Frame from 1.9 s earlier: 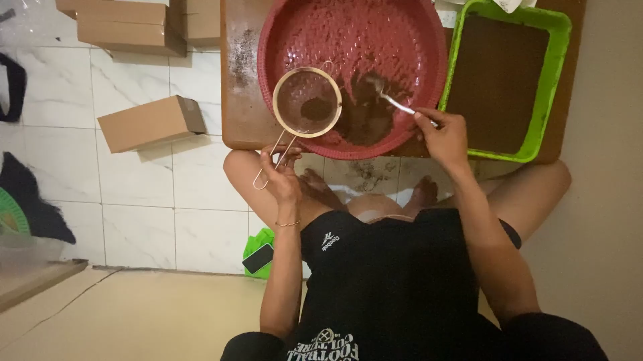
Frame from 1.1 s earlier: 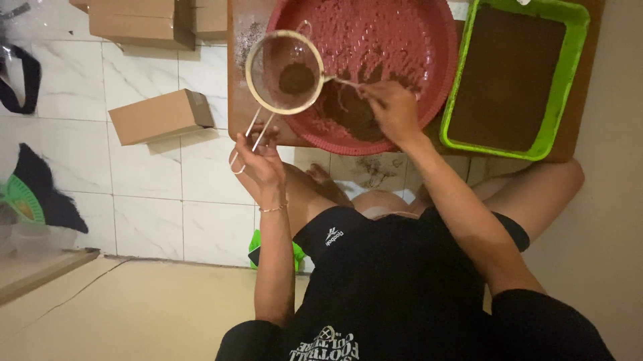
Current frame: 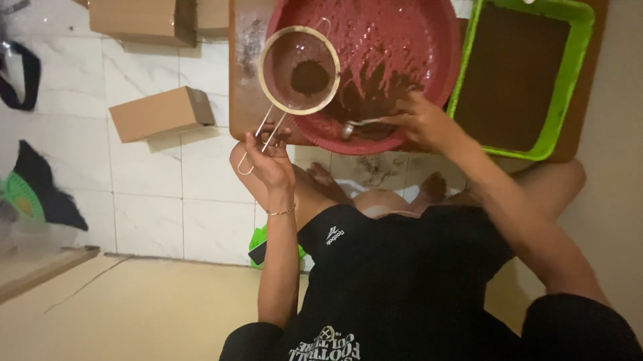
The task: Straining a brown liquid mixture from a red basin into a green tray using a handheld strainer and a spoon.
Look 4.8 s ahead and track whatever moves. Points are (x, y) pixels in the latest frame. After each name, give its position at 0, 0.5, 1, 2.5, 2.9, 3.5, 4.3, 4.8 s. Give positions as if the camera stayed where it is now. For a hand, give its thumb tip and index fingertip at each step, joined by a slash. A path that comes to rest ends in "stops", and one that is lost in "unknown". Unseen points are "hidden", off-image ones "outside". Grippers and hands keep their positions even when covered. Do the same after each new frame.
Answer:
metal mesh strainer: (297, 74) (302, 77) (308, 78) (311, 68) (321, 77) (323, 85) (329, 86) (338, 88)
metal spoon: (372, 121) (348, 99) (370, 81) (377, 81) (410, 60) (426, 72) (448, 84) (433, 108)
left hand: (246, 136)/(263, 128) (251, 136)/(267, 129) (258, 137)/(273, 131) (260, 131)/(270, 124) (270, 135)/(284, 129) (274, 140)/(285, 134) (276, 136)/(287, 136) (283, 134)/(297, 134)
right hand: (401, 123)/(384, 117) (379, 105)/(363, 99) (399, 88)/(386, 80) (414, 88)/(382, 77) (433, 69)/(415, 57) (456, 81)/(436, 69) (473, 104)/(461, 91) (451, 121)/(443, 111)

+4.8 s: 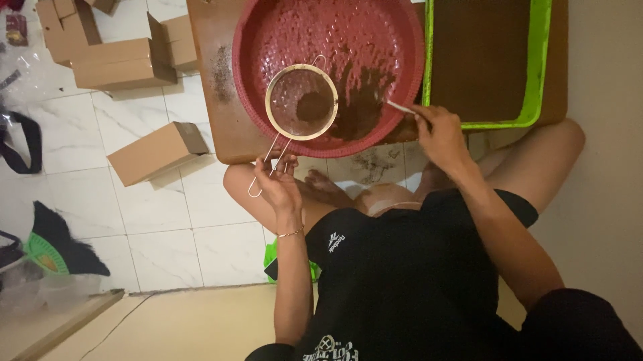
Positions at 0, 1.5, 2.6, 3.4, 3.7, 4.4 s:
metal spoon: (399, 107) (397, 106) (375, 107) (366, 112) (368, 105) (362, 100)
left hand: (256, 160)/(270, 158) (267, 158)/(278, 154) (271, 155)/(283, 152) (267, 161)/(281, 152) (273, 159)/(289, 153) (271, 156)/(276, 145)
right hand: (418, 117)/(409, 108) (415, 121)/(405, 109) (397, 117)/(387, 106) (388, 123)/(381, 112) (394, 115)/(386, 105) (382, 111)/(375, 101)

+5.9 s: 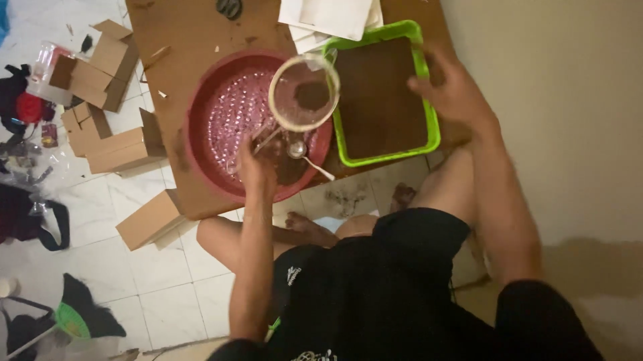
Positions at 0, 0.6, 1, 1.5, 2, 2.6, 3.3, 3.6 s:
metal mesh strainer: (301, 96) (349, 53) (360, 41) (370, 12) outside outside outside outside
left hand: (245, 137)/(261, 130) (271, 76)/(287, 78) (277, 57)/(295, 65) (282, 21)/(295, 28) (291, 2)/(302, 8) outside/(313, 8) outside/(312, 5) outside/(311, 2)
right hand: (414, 86)/(419, 46) (409, 26)/outside (413, 15)/outside outside outside outside outside outside

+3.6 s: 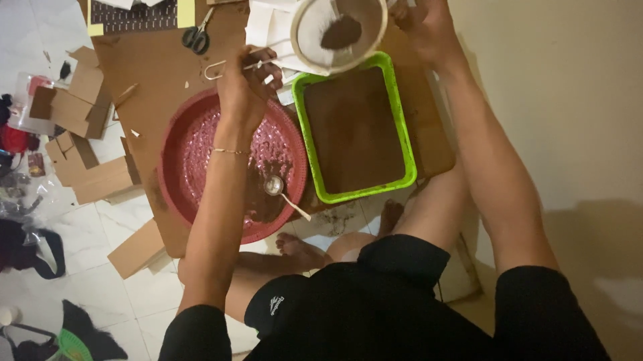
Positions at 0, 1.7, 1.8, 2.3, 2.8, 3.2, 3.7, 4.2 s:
metal mesh strainer: (335, 32) (355, 36) (356, 41) (345, 58) (327, 75) (326, 96) (319, 101) (330, 100)
left hand: (245, 47)/(260, 55) (258, 44)/(273, 48) (261, 48)/(276, 55) (249, 59)/(261, 63) (232, 82)/(244, 87) (232, 99)/(245, 106) (231, 109)/(245, 113) (240, 103)/(253, 111)
right hand: (391, 8)/outside (414, 12)/outside (419, 17)/(405, 2) (399, 30)/(401, 21) unknown

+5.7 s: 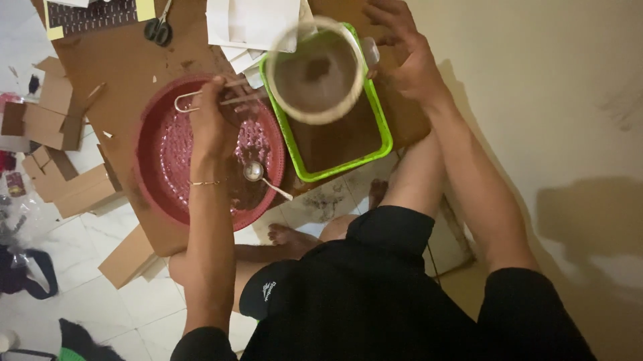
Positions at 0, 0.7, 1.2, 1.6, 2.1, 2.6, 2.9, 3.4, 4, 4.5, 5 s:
metal mesh strainer: (312, 72) (315, 71) (316, 62) (320, 63) (321, 107) (212, 180) (179, 217) (165, 227) (161, 232) (164, 226) (192, 212)
metal spoon: (267, 183) (267, 183) (267, 183) (267, 183) (267, 183) (267, 183) (263, 184) (235, 161) (251, 201) (234, 193) (227, 179)
left hand: (219, 77)/(233, 84) (224, 74)/(236, 84) (223, 73)/(238, 83) (227, 72)/(244, 84) (242, 124)/(257, 128) (167, 221)/(178, 219) (152, 270)/(168, 262) (151, 280)/(165, 265) (143, 285)/(164, 267) (142, 274)/(166, 256) (168, 262)/(183, 248)
right hand: (359, 78)/(363, 12) (366, 70)/(373, 11) (365, 67)/(373, 10) (386, 75)/(387, 11) (402, 184)/(407, 174) (283, 224)/(296, 223) (268, 200)/(282, 212) (245, 176)/(254, 172) (260, 207)/(267, 201) (241, 206)/(243, 203) (242, 194)/(228, 189)

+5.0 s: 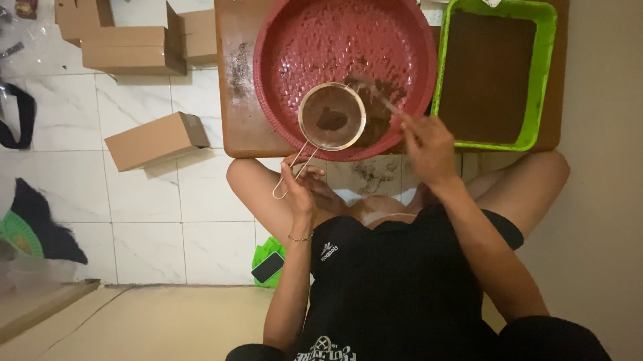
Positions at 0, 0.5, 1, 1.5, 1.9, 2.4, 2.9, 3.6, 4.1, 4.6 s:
metal mesh strainer: (331, 120) (320, 106) (321, 117) (326, 117) (326, 112) (332, 113) (312, 109) (309, 104) stops
metal spoon: (386, 101) (373, 96) (420, 93) (392, 138) (410, 111) (403, 102) (397, 77) (367, 89) (363, 84) (385, 112)
left hand: (279, 163)/(299, 156) (273, 163)/(294, 151) (275, 168)/(296, 161) (278, 164)/(298, 157) (280, 162)/(300, 154) (279, 161)/(301, 154) (266, 166)/(286, 157) (258, 161)/(280, 154) (269, 160)/(284, 151) (261, 159)/(280, 155)
right hand: (404, 126)/(397, 113) (402, 107)/(395, 101) (449, 103)/(442, 98) (417, 147)/(414, 142) (430, 130)/(425, 120) (426, 123)/(421, 110) (413, 91)/(405, 82) (391, 101)/(382, 95) (397, 95)/(384, 86) (423, 114)/(405, 105)

